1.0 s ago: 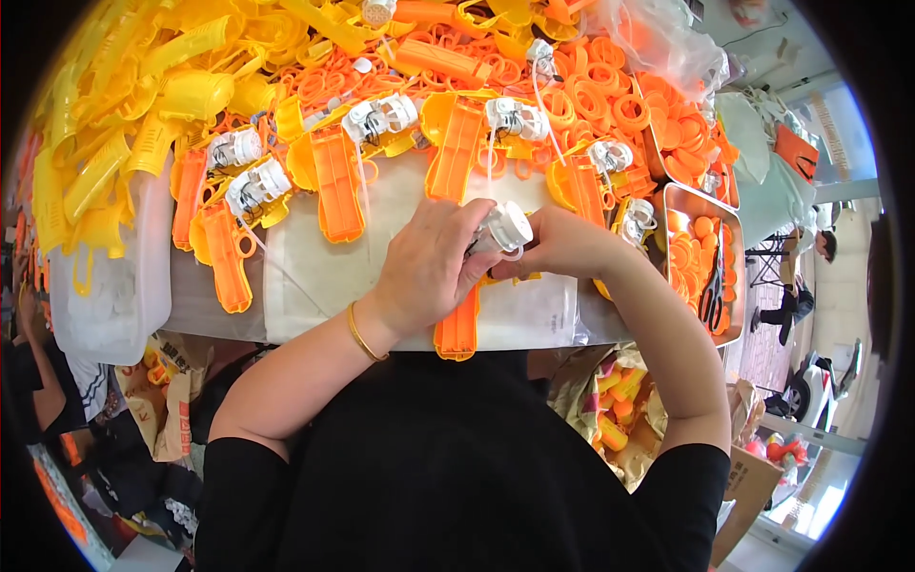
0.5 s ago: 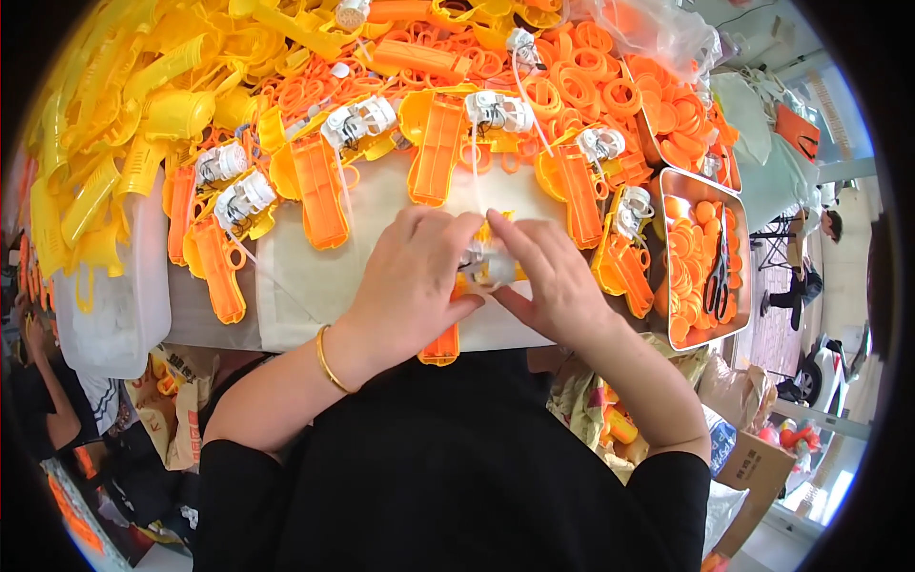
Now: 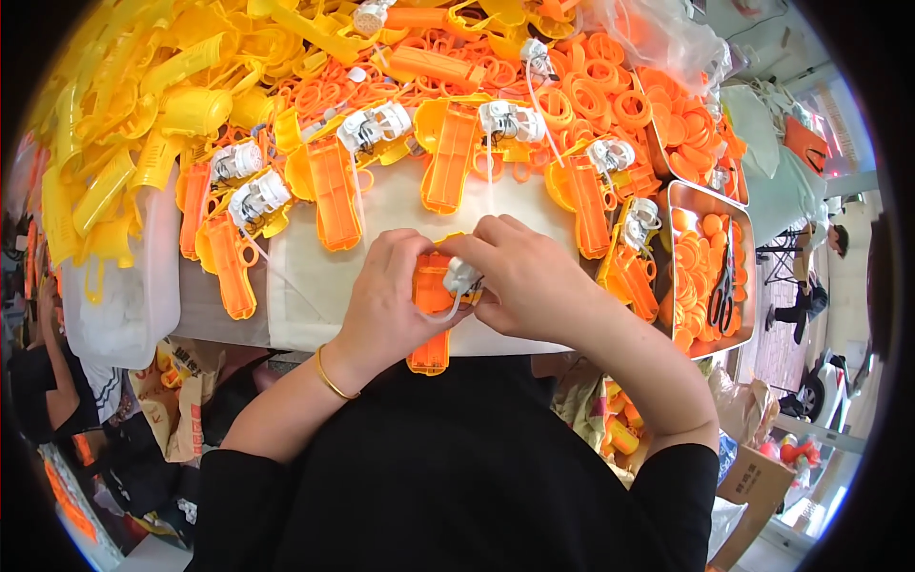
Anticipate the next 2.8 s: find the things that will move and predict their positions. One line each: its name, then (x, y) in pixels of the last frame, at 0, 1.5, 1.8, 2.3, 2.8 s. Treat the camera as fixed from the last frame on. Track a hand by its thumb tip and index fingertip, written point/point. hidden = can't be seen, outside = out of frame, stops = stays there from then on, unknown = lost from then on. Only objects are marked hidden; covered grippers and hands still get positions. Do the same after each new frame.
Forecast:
orange and yellow toy gun shell: (433, 293) (421, 276) (420, 278) (415, 283) (452, 286)
white motor mechanism with tube: (463, 275) (487, 239) (481, 242) (474, 258) (474, 261)
left hand: (456, 301)/(430, 245) (449, 285)/(426, 235) (447, 287)/(425, 235) (442, 293)/(420, 243) (463, 309)/(443, 261)
right hand: (488, 290)/(448, 245) (507, 255)/(487, 223) (500, 256)/(485, 228) (493, 285)/(482, 251) (492, 292)/(482, 257)

